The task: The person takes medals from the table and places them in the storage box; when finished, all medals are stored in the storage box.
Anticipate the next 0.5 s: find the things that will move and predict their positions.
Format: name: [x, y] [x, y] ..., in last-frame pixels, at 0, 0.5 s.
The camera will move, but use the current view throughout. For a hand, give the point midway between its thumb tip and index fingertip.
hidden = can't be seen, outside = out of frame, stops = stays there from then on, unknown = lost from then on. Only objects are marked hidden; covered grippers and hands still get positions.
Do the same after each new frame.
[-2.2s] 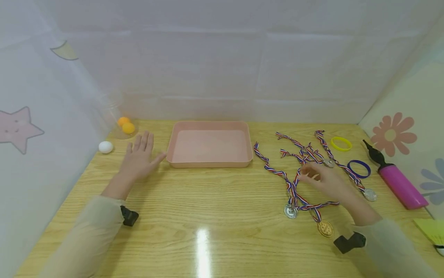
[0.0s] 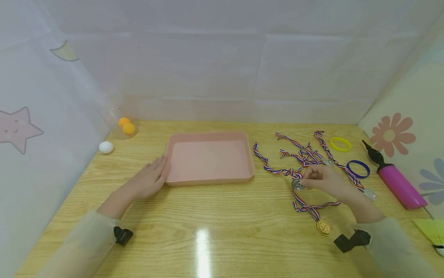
silver medal with striped ribbon: [298, 184] [302, 166]
right hand: [297, 182] [296, 157]

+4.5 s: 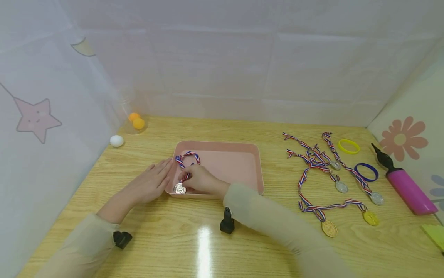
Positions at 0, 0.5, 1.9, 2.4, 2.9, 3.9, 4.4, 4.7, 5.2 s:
silver medal with striped ribbon: [341, 187] [341, 187] [341, 187] [341, 187] [340, 188] [340, 186] [343, 165] [344, 154] [347, 132]
right hand: [175, 184] [175, 180] [261, 143] [320, 161] [331, 178] [332, 179] [339, 162] unknown

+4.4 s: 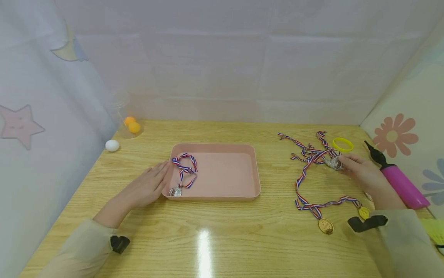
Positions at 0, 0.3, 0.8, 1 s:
silver medal with striped ribbon: [336, 162] [337, 152] [338, 130] [335, 126]

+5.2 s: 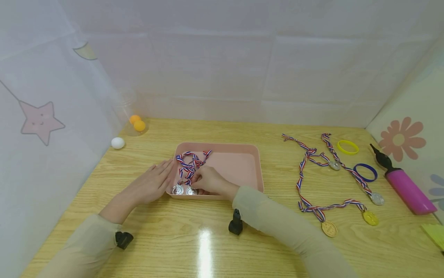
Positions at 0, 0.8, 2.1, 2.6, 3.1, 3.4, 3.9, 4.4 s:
silver medal with striped ribbon: [334, 165] [334, 165] [333, 165] [334, 167] [335, 173] [335, 170] [333, 152] [331, 131]
right hand: [186, 187] [233, 158] [323, 161] [324, 164] [325, 170] [328, 167] [328, 145] [330, 125]

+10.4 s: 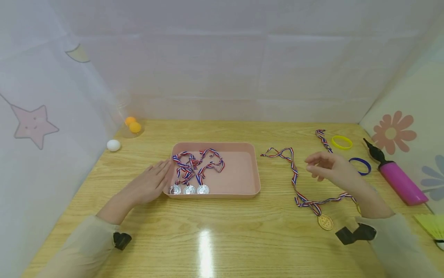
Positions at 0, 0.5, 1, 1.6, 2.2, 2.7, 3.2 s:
bronze medal with striped ribbon: [325, 222] [325, 222] [325, 223] [322, 208] [325, 179] [320, 150] [307, 126]
right hand: [300, 165] [313, 208] [314, 216] [316, 199] [318, 168] [315, 138] [303, 113]

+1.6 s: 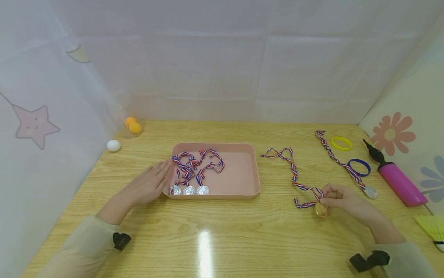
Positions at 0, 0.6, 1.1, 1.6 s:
bronze medal with striped ribbon: [321, 209] [324, 180] [319, 151] [306, 127]
right hand: [315, 200] [317, 169] [314, 139] [302, 114]

